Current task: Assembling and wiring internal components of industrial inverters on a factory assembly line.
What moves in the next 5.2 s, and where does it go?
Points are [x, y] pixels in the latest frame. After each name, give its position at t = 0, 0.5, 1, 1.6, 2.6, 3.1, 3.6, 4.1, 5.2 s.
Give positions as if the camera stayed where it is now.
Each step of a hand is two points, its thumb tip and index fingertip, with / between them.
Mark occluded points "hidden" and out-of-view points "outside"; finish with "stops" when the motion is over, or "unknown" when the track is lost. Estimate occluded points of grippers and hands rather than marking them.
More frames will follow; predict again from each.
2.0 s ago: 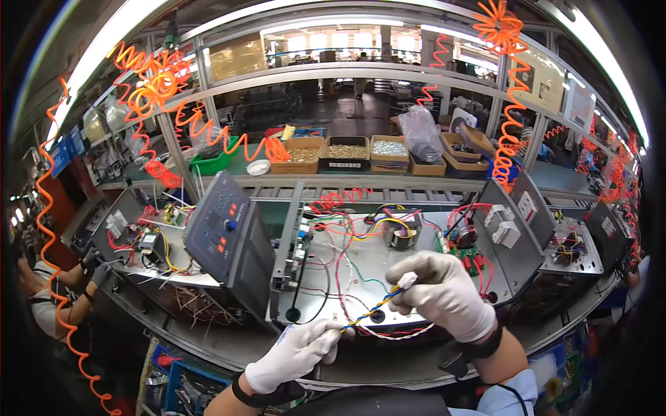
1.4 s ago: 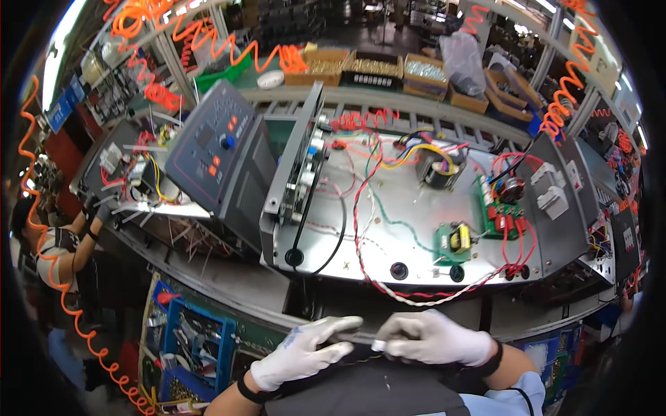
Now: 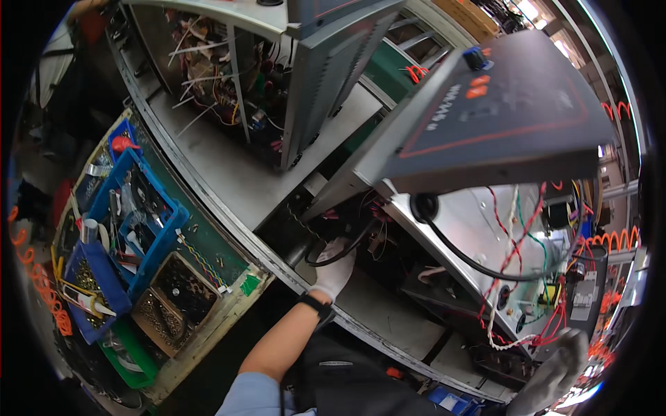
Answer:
blue and yellow twisted wire with white connectors: [306, 228] [330, 241] [328, 242] [319, 229] [322, 242] [343, 279] [465, 380] [413, 347] [373, 298]
left hand: [354, 249]/[351, 247] [379, 247]/[373, 244] [378, 249]/[371, 249] [378, 234]/[370, 234] [346, 285]/[330, 263] [308, 303]/[301, 300] [435, 415]/[459, 400] [428, 368]/[434, 319] [380, 222]/[387, 206]
right hand: [552, 372]/[574, 328] [536, 324]/[548, 297] [531, 325]/[546, 298] [523, 319]/[539, 294] [368, 342]/[369, 318] [379, 344]/[384, 306] [514, 371]/[446, 347] [386, 367]/[367, 361] [460, 183]/[447, 217]

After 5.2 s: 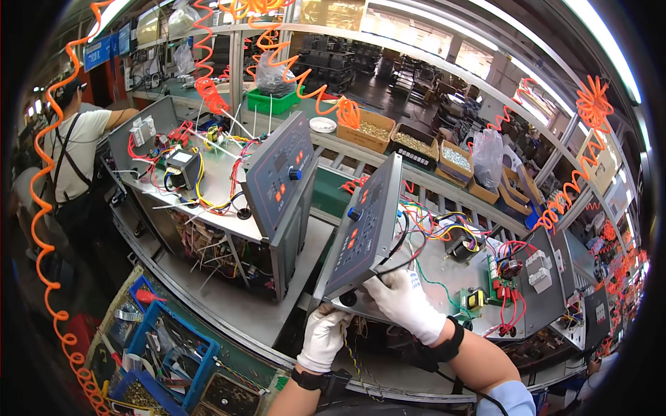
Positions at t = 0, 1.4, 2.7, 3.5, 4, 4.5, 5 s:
blue and yellow twisted wire with white connectors: [350, 352] [327, 328] [370, 297] [374, 303] [378, 301] [372, 302] [377, 294]
left hand: [340, 314]/[341, 304] [324, 314]/[318, 302] [335, 280]/[309, 243] [370, 316]/[355, 286] [378, 311]/[365, 278] [373, 312]/[364, 279] [370, 308]/[364, 277]
right hand: [365, 281]/[370, 297] [347, 294]/[357, 290] [393, 234]/[392, 243] [377, 248]/[380, 251] [374, 249]/[373, 243] [370, 246]/[372, 243] [394, 246]/[386, 236]

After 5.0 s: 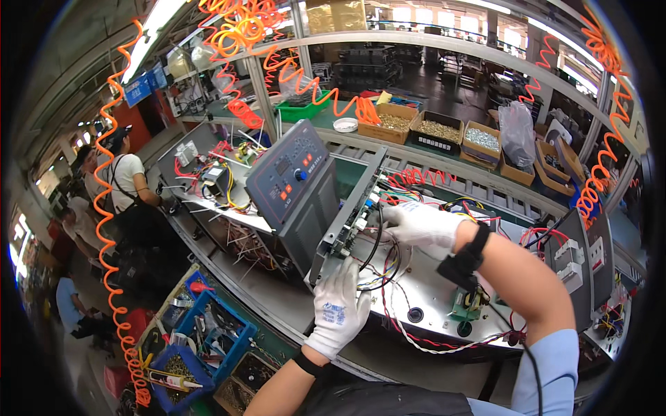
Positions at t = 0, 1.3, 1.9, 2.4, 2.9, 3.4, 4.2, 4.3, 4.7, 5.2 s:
blue and yellow twisted wire with white connectors: [375, 281] hidden hidden hidden hidden [353, 287] stops
red and blue twisted wire with ring coil: hidden hidden hidden hidden hidden outside [543, 319] [556, 308] [558, 286] [515, 221]
left hand: [363, 294]/[353, 263] [360, 370]/[364, 363] outside outside outside outside [343, 389]/[350, 385] [348, 362]/[360, 363] [406, 263]/[405, 229] [371, 333]/[377, 337]

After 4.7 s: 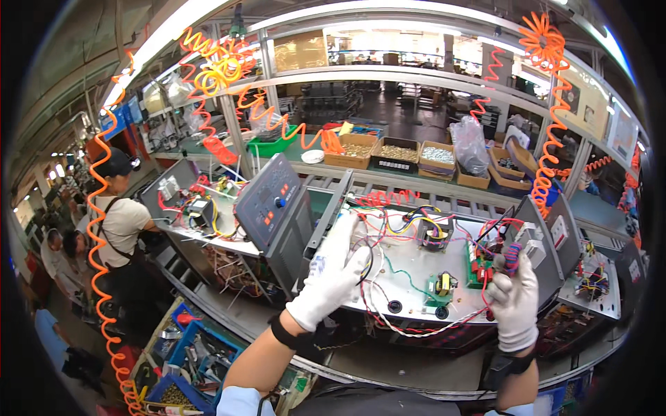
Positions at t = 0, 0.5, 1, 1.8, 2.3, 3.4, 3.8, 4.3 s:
red and blue twisted wire with ring coil: [512, 258] [458, 212] [401, 269] [402, 268] [400, 270] [407, 271] [335, 286] [393, 277]
left hand: [365, 256]/[361, 229] [348, 329]/[356, 334] [312, 342]/[308, 341] [308, 302]/[322, 294] [311, 303]/[329, 293] [305, 298]/[322, 289] [303, 300]/[317, 296] [287, 343]/[288, 344]
right hand: [525, 252]/[510, 251] [464, 213]/[468, 200] [367, 318]/[365, 307] [318, 290]/[324, 285] [320, 292]/[324, 288] [316, 305]/[320, 297] [345, 267]/[343, 257] [407, 260]/[408, 253]

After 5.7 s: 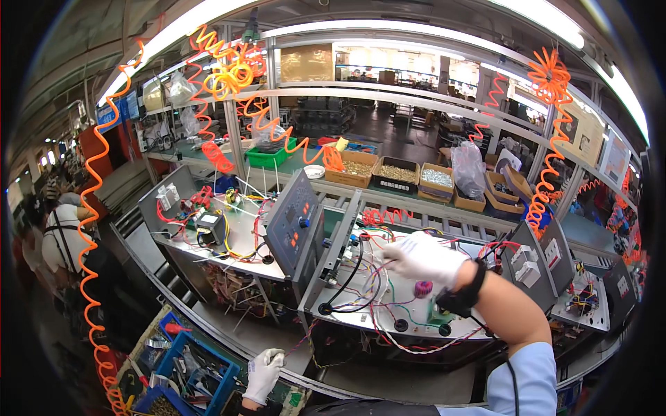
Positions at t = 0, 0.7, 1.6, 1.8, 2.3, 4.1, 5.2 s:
red and blue twisted wire with ring coil: [423, 288] [414, 307] [405, 307] [404, 309] [403, 311] [398, 302] [401, 309]
left hand: [282, 355]/[283, 353] [331, 331]/[327, 317] [316, 307]/[291, 275] [322, 310]/[299, 279] [322, 309]/[305, 279] [291, 383]/[291, 381] [327, 357]/[328, 353]
right hand: [392, 268]/[394, 261] [411, 287]/[397, 234] [373, 224]/[379, 235] [365, 222]/[370, 235] [360, 226]/[363, 234] unknown

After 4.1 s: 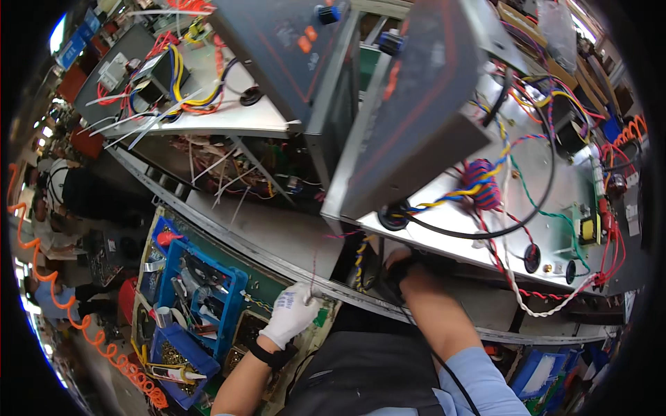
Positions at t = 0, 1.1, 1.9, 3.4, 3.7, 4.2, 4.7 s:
red and blue twisted wire with ring coil: [482, 184] [485, 196] [377, 196] [477, 188] [477, 188] [477, 188] hidden
left hand: [313, 299]/[314, 294] [364, 258]/[366, 250] [360, 249]/[363, 242] [454, 412]/[458, 383] unknown

